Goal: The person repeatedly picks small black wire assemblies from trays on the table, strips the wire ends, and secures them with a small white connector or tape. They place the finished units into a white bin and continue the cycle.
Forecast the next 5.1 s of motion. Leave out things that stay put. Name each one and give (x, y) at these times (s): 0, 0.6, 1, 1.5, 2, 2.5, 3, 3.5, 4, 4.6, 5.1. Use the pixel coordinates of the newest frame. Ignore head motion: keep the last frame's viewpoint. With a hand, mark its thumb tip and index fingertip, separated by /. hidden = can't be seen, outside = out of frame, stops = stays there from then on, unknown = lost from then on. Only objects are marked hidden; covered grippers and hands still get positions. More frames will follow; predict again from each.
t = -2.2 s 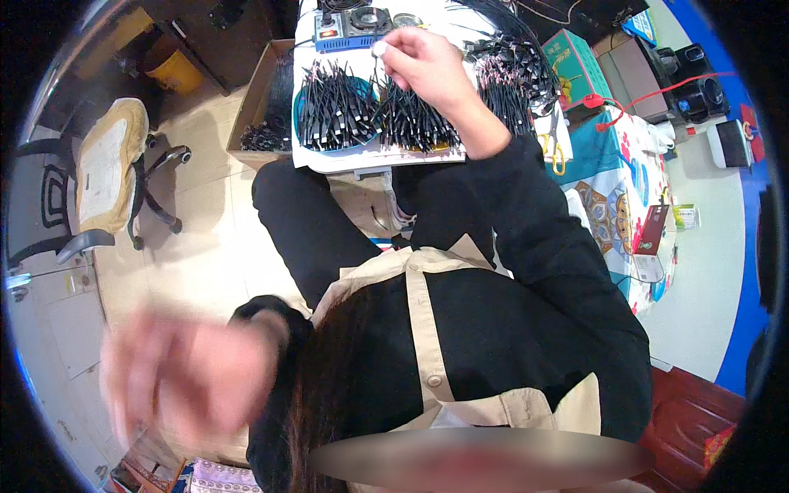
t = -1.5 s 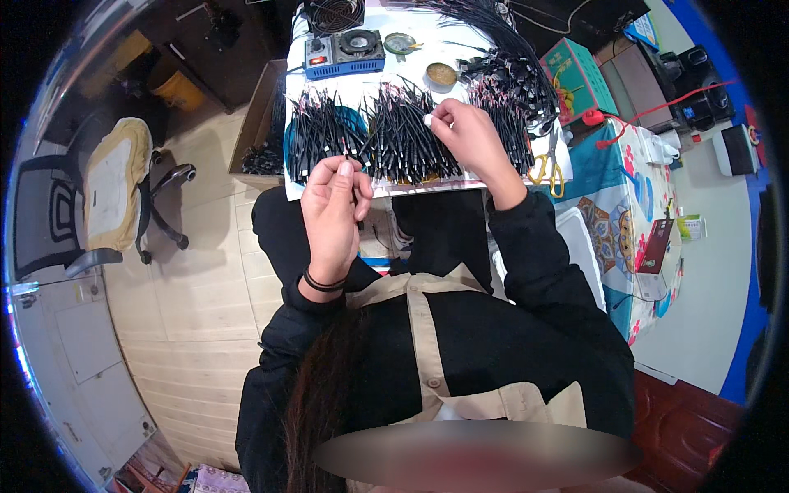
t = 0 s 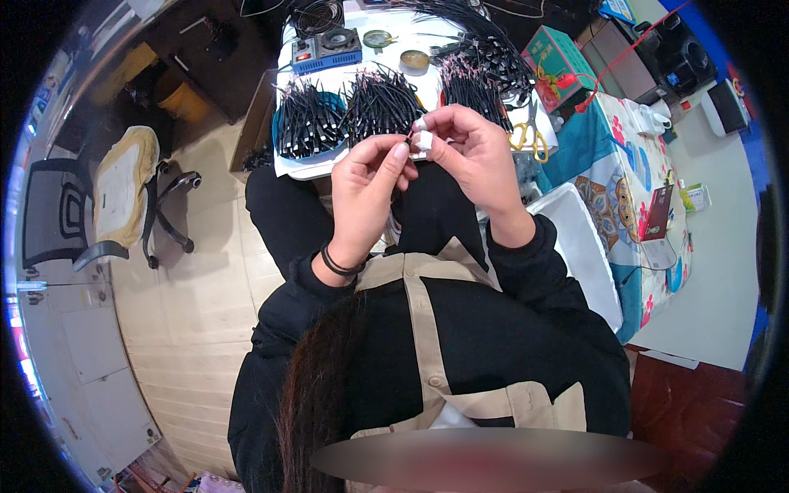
short black cable: (402, 154) (406, 167) (407, 169) (416, 165) (420, 157) (415, 151) (407, 148) (412, 160) (419, 163) (412, 160) (405, 148)
short black cable: (411, 142) (408, 162) (410, 164) (418, 160) hidden hidden hidden hidden hidden hidden hidden
short black cable: hidden hidden hidden hidden hidden (491, 107) (419, 152) (417, 154) (422, 156) hidden hidden
left hand: (402, 147)/(411, 143) (399, 159)/(411, 168) (398, 161)/(412, 166) (408, 163)/(420, 160) (419, 161)/(426, 157) (410, 149)/(420, 147) (408, 142)/(416, 132) (406, 154)/(417, 152) (412, 157)/(424, 153) (410, 160)/(420, 167) (402, 147)/(414, 156)
right hand: (420, 140)/(421, 131) (420, 144)/(415, 140) (423, 150)/(415, 142) (430, 145)/(422, 141) (476, 109)/(473, 104) (498, 93)/(504, 95) (418, 161)/(428, 157) (426, 150)/(425, 142) (436, 146)/(431, 142) (479, 89)/(477, 88) (521, 43)/(523, 53)

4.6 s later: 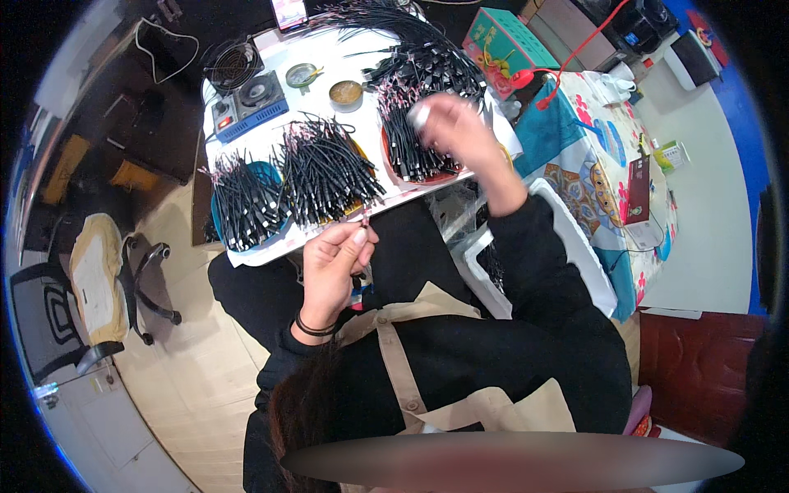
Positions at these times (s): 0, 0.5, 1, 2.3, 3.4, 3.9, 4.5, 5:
short black cable: (364, 230) (352, 225) (317, 257) (370, 262) (383, 275) (381, 274) (386, 285) (389, 283)
long black USB cable: hidden (465, 51) (350, 278) (376, 256) hidden hidden hidden hidden
left hand: (361, 231)/(374, 235) (349, 225)/(364, 230) (294, 208)/(318, 192) (363, 259)/(377, 250) (383, 277)/(395, 274) (381, 277)/(390, 275) (382, 292)/(395, 291) (388, 289)/(398, 287)
right hand: (423, 116)/(422, 113) (463, 45)/(467, 57) (365, 296)/(366, 288) (381, 240)/(377, 227) (394, 263)/(371, 253) (393, 260)/(395, 259) (399, 272)/(382, 263) (394, 271)/(386, 245)

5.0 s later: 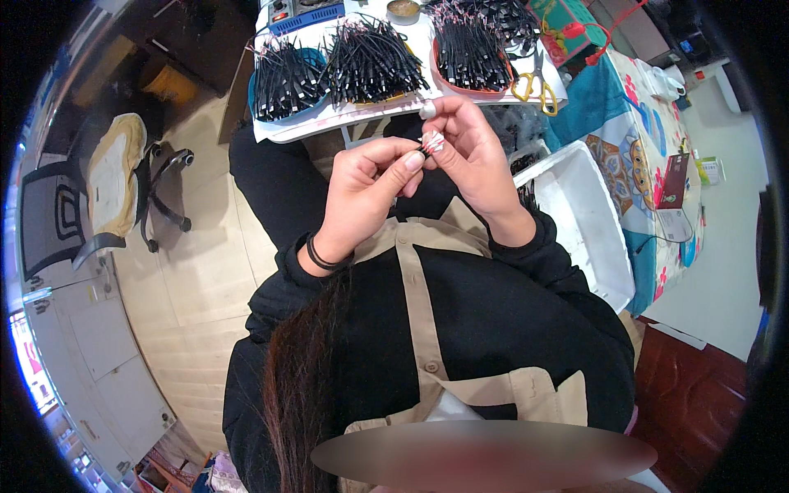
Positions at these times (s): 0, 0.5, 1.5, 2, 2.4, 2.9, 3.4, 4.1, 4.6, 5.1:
short black cable: (419, 153) (417, 155) (416, 160) (423, 159) (422, 169) (419, 176) (415, 182) (408, 183) (402, 173) (399, 209)
left hand: (418, 157)/(428, 161) (417, 159)/(427, 166) (412, 169)/(413, 154) (413, 175)/(417, 159) (419, 178)/(423, 171) (415, 184)/(421, 178) (403, 180)/(414, 172) (403, 185)/(412, 176) (398, 171)/(405, 166) (393, 175)/(409, 172)
right hand: (428, 137)/(424, 116) (437, 133)/(439, 144) (437, 152)/(431, 147) (440, 156)/(435, 163) (442, 170)/(445, 156) (439, 168)/(432, 144) (454, 158)/(450, 149) (424, 175)/(425, 171) (427, 174)/(429, 156) (429, 180)/(426, 164)

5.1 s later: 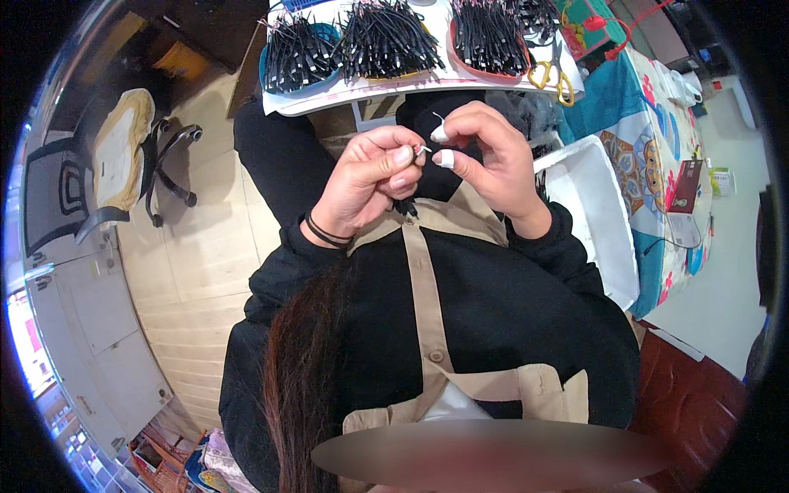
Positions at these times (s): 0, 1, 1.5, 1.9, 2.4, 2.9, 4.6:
short black cable: (408, 185) (410, 99) (393, 74) (391, 73) (442, 48) outside outside
left hand: (404, 150)/(420, 148) (405, 106)/(409, 93) (386, 83)/(390, 66) (384, 74)/(398, 63) (433, 46)/(443, 40) outside outside
right hand: (441, 156)/(439, 141) (442, 105)/(433, 80) (417, 67)/(410, 68) (419, 70)/(411, 59) (455, 49)/(449, 47) (462, 71)/(453, 65) (436, 99)/(429, 94)

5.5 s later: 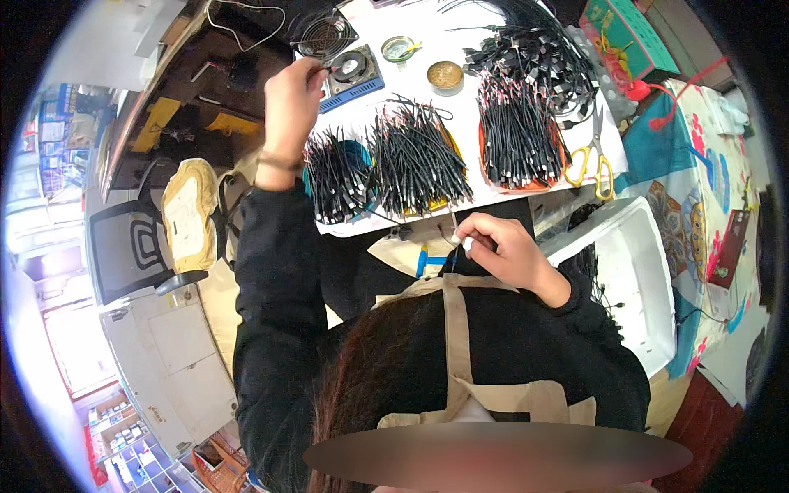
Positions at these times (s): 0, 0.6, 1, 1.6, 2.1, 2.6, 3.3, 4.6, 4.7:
short black cable: (325, 65) (478, 281) (662, 295) (580, 270) hidden hidden hidden hidden hidden
short black cable: hidden hidden hidden hidden hidden (291, 141) (373, 236) (391, 289) (389, 290)
short black cable: hidden hidden hidden hidden hidden (429, 139) (392, 218) (401, 255) (401, 248)
left hand: (328, 71)/(324, 66) (478, 310)/(490, 240) (363, 219)/(364, 205) (336, 151)/(327, 156) (340, 142)/(337, 146) (309, 153)/(308, 143) (354, 210)/(373, 187) (396, 236)/(410, 230) (395, 238)/(410, 237)
right hand: (469, 245)/(462, 236) (480, 312)/(480, 282) (648, 314)/(647, 305) (592, 251)/(593, 256) (508, 240)/(510, 235) (432, 132)/(441, 127) (400, 220)/(402, 212) (403, 255)/(409, 252) (417, 248)/(423, 233)

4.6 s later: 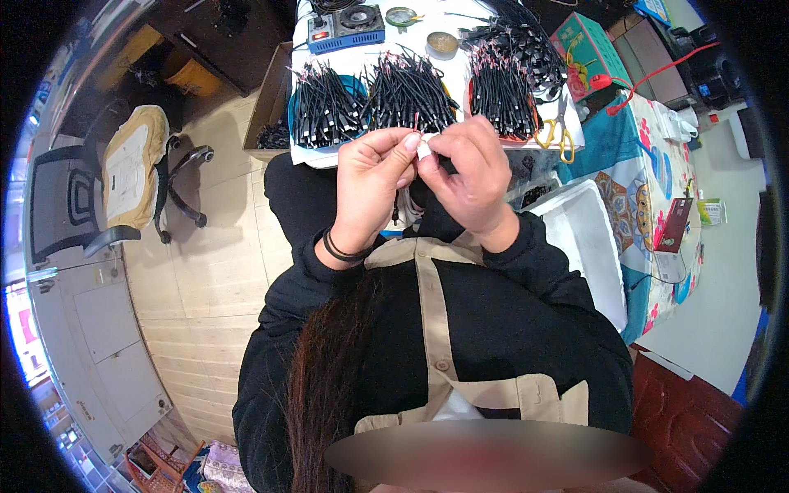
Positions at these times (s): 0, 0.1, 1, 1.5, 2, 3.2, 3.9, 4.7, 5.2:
short black cable: (399, 191) (395, 195) (441, 157) (431, 153) (429, 164) (446, 131) (442, 163) (442, 148) (440, 151)
short black cable: hidden hidden hidden (524, 113) (524, 109) (464, 132) (455, 134) hidden hidden
left hand: (413, 136)/(425, 134) (412, 137)/(425, 140) (440, 146)/(454, 144) (437, 132)/(447, 133) (442, 134)/(452, 137) (449, 125)/(456, 119) (442, 135)/(455, 138) (449, 127)/(458, 140) (448, 116)/(460, 128)
right hand: (421, 152)/(433, 143) (433, 148)/(440, 135) (457, 134)/(448, 129) (544, 95)/(550, 92) (526, 100)/(530, 103) (474, 137)/(472, 128) (476, 129)/(468, 130) (529, 60)/(528, 60) (565, 56)/(568, 59)

